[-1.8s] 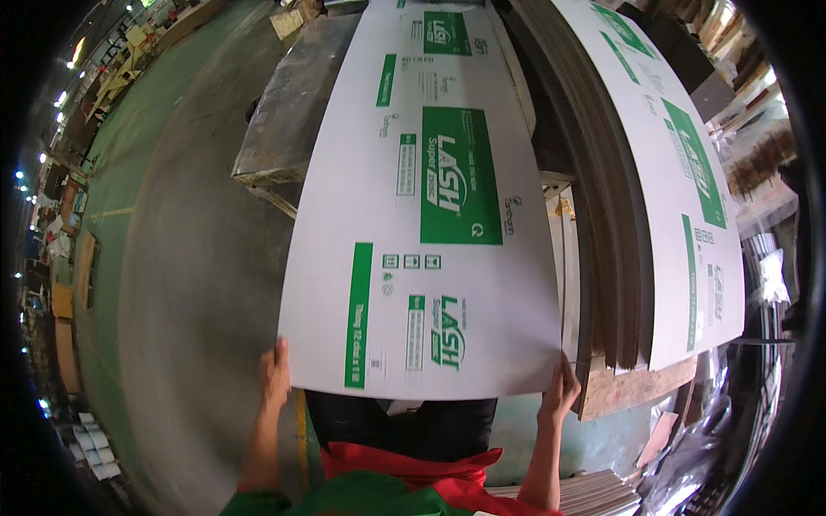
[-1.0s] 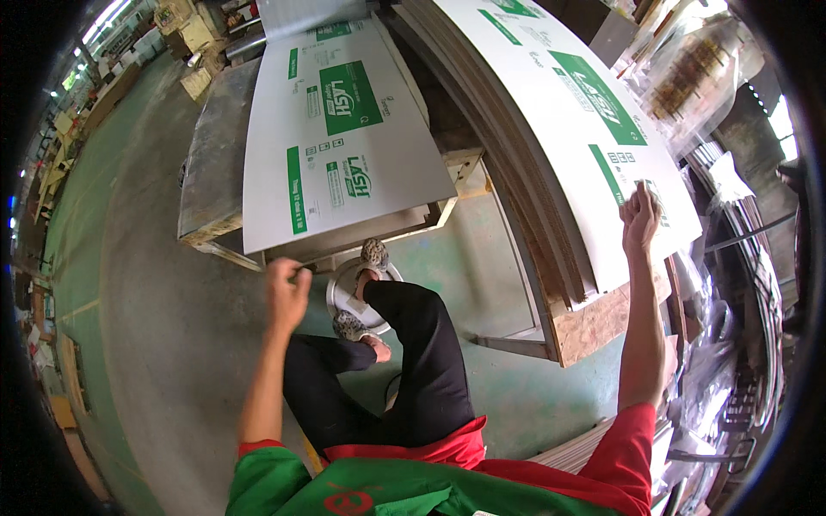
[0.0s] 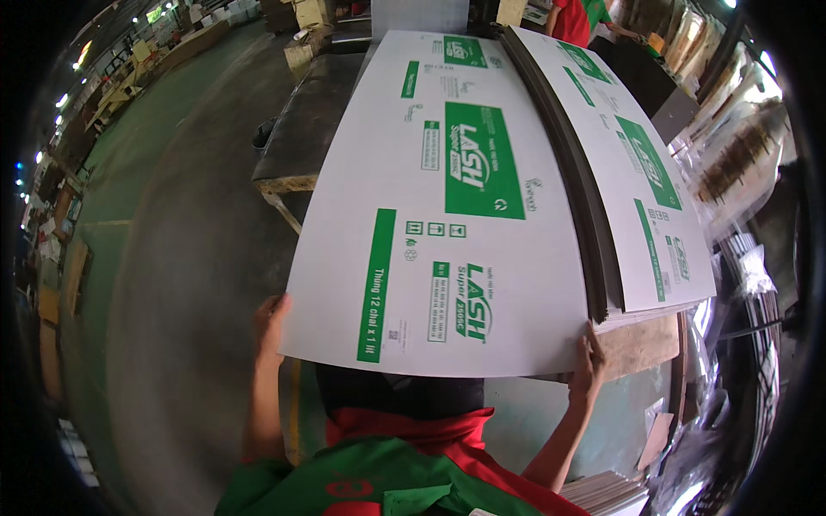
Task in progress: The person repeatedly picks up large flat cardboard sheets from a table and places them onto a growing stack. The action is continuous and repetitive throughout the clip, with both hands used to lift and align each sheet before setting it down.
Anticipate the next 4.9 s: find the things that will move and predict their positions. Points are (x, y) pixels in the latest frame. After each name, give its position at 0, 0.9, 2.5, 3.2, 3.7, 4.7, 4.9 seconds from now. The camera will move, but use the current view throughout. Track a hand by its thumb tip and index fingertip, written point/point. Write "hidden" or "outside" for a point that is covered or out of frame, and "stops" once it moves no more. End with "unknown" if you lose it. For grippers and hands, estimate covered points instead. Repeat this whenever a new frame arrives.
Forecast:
white cardboard sheet with green print: (436, 168) (412, 191) (459, 109) (459, 109) (459, 109) hidden hidden
white cardboard sheet with green print: (629, 157) (629, 157) (604, 169) (439, 180) (434, 200) (462, 130) (452, 131)
left hand: (288, 299)/(292, 301) (274, 364)/(267, 349) (539, 238)/(538, 248) (311, 305)/(309, 294) (325, 346)/(312, 329) (346, 210)/(336, 204) (360, 208)/(347, 192)
right hand: (579, 341)/(584, 326) (547, 377)/(549, 362) (634, 275)/(638, 275) (556, 322)/(556, 319) (550, 349)/(551, 339) (535, 231)/(536, 229) (575, 228)/(583, 213)

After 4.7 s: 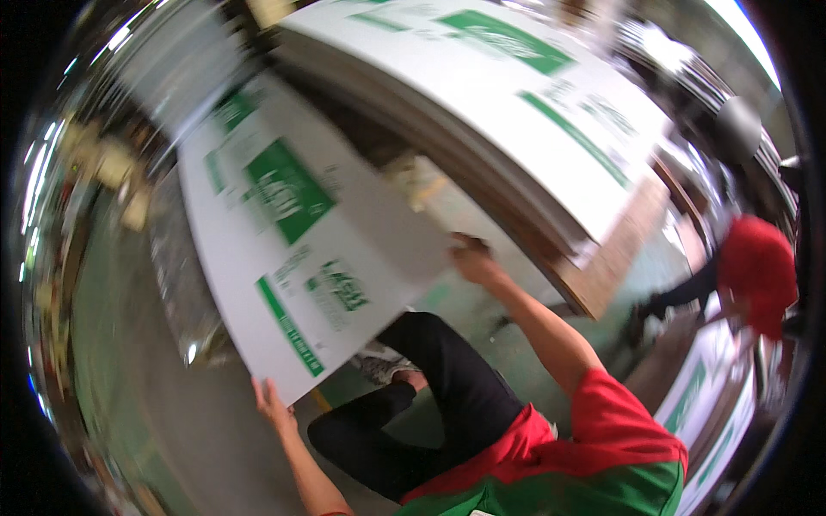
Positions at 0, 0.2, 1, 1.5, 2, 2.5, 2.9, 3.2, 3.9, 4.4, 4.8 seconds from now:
white cardboard sheet with green print: (281, 219) (278, 217) (251, 252) (251, 252) (251, 252) (251, 252) hidden hidden hidden hidden hidden
white cardboard sheet with green print: (497, 64) (497, 64) (466, 152) (318, 339) (324, 343) (347, 358) (310, 296) (306, 268) (246, 228) stops
white cardboard sheet with green print: hidden hidden hidden (457, 168) (457, 168) (457, 168) (457, 168) (457, 168) (434, 245) (347, 364) (354, 359)
left hand: (270, 383)/(259, 378) (277, 369)/(255, 363) (393, 365)/(395, 345) (348, 469)/(333, 464) (362, 466)/(344, 459) (378, 470)/(363, 466) (326, 411)/(313, 408) (317, 360)/(302, 357) (395, 422)/(392, 406) (369, 474)/(355, 467) (373, 475)/(357, 470)
right hand: (451, 252)/(449, 243) (501, 244)/(496, 213) (654, 255)/(669, 251) (487, 353)/(485, 334) (498, 350)/(496, 333) (520, 362)/(517, 350) (464, 303)/(461, 294) (434, 286)/(437, 278) (618, 321)/(613, 305) (504, 352)/(501, 339) (517, 355)/(514, 342)

